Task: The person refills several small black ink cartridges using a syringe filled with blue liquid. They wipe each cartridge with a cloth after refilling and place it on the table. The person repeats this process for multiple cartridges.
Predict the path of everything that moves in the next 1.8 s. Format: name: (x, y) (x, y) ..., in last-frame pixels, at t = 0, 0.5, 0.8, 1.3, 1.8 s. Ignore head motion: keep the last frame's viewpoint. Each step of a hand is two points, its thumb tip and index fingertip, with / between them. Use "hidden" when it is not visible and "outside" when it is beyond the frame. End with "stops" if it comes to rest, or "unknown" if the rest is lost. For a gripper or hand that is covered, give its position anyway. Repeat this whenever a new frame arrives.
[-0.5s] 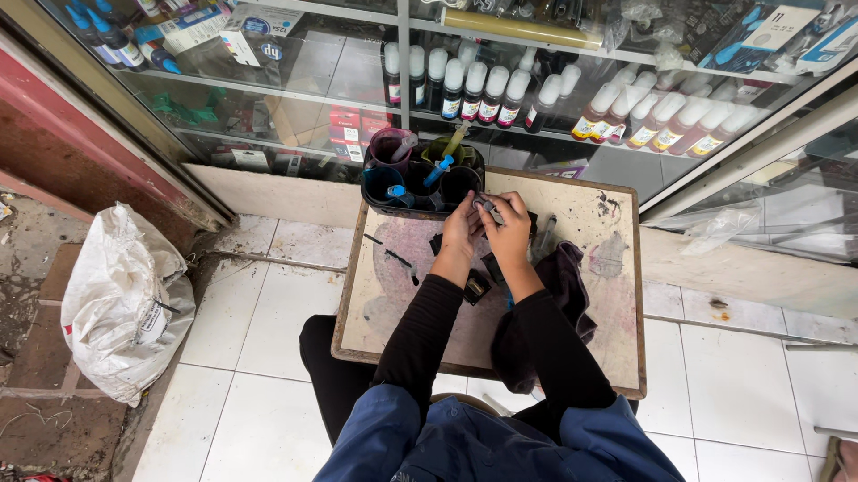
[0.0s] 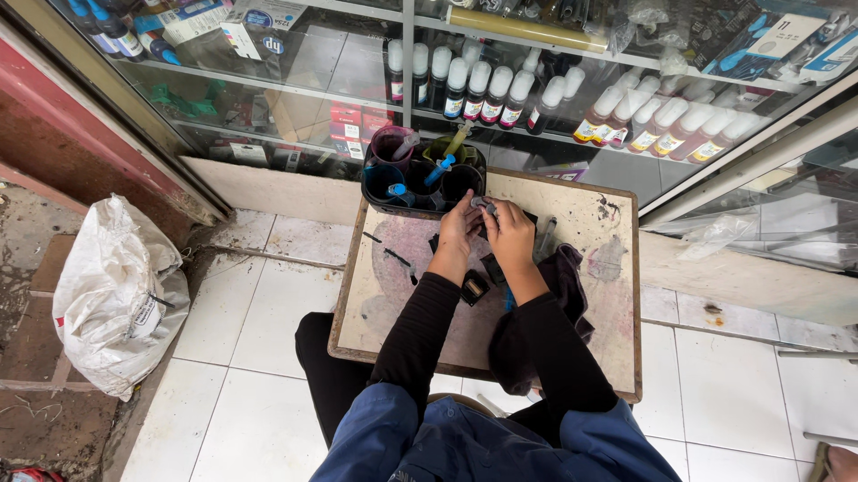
clear syringe with dark ink stains: (488, 209) (475, 227) (469, 225) (484, 246) (500, 293)
small black ink cartridge: (475, 220) (463, 239) (457, 263) (437, 288) (434, 292)
left hand: (472, 187)/(476, 205) (473, 207)/(457, 223) (467, 212)/(471, 231) (447, 267)/(433, 250) (435, 311)/(423, 286)
right hand: (484, 205)/(490, 201) (470, 236)/(470, 217) (463, 263)/(467, 228) (474, 285)/(476, 254) (499, 334)/(508, 290)

